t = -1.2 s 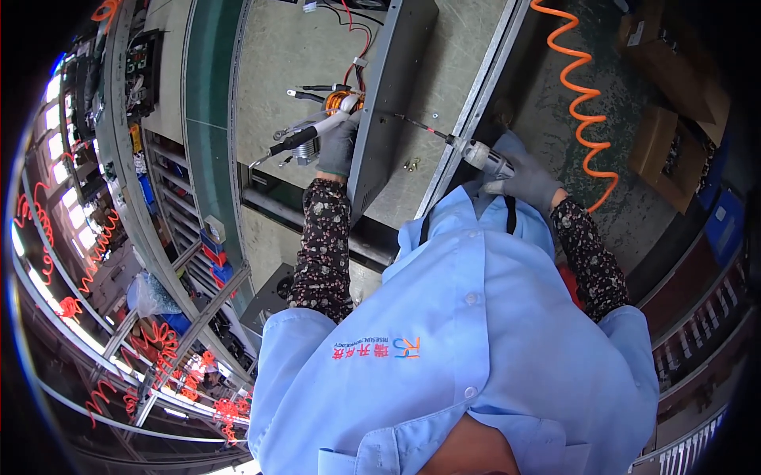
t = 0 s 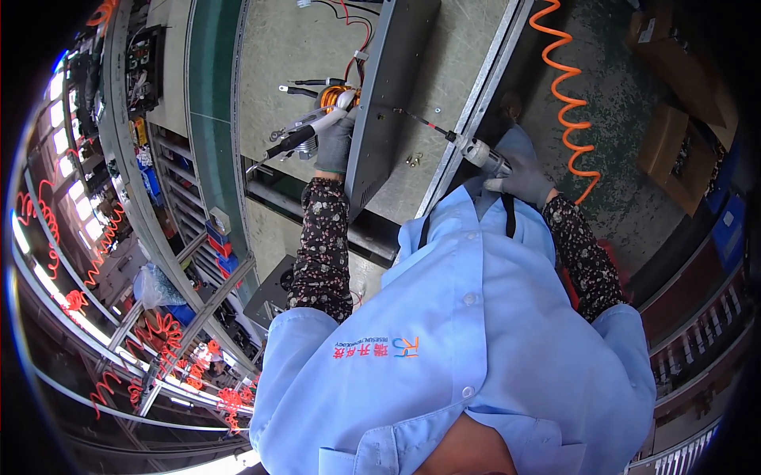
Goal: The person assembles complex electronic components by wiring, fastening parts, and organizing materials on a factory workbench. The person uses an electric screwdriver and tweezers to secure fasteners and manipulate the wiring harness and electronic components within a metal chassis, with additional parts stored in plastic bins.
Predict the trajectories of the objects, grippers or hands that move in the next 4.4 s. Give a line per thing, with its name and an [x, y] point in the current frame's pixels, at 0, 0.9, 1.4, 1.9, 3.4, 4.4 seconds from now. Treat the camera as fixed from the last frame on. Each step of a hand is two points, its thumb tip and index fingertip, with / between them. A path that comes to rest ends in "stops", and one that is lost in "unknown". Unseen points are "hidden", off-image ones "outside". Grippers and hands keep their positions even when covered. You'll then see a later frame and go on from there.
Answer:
silver power screwdriver: [478, 153] [479, 153] [480, 149] [485, 147] [519, 145] [510, 152]
copper toroidal coil with cable leads: [339, 100] [337, 101] [338, 100] [341, 103] [405, 71] [382, 89]
left hand: [358, 109]/[355, 103] [355, 113]/[348, 102] [360, 111]/[357, 101] [360, 167]/[350, 159] [431, 101]/[432, 105] [410, 101]/[413, 99]
right hand: [487, 183]/[495, 164] [492, 188]/[502, 158] [489, 186]/[503, 160] [490, 180]/[499, 152] [525, 182]/[528, 163] [516, 186]/[516, 164]

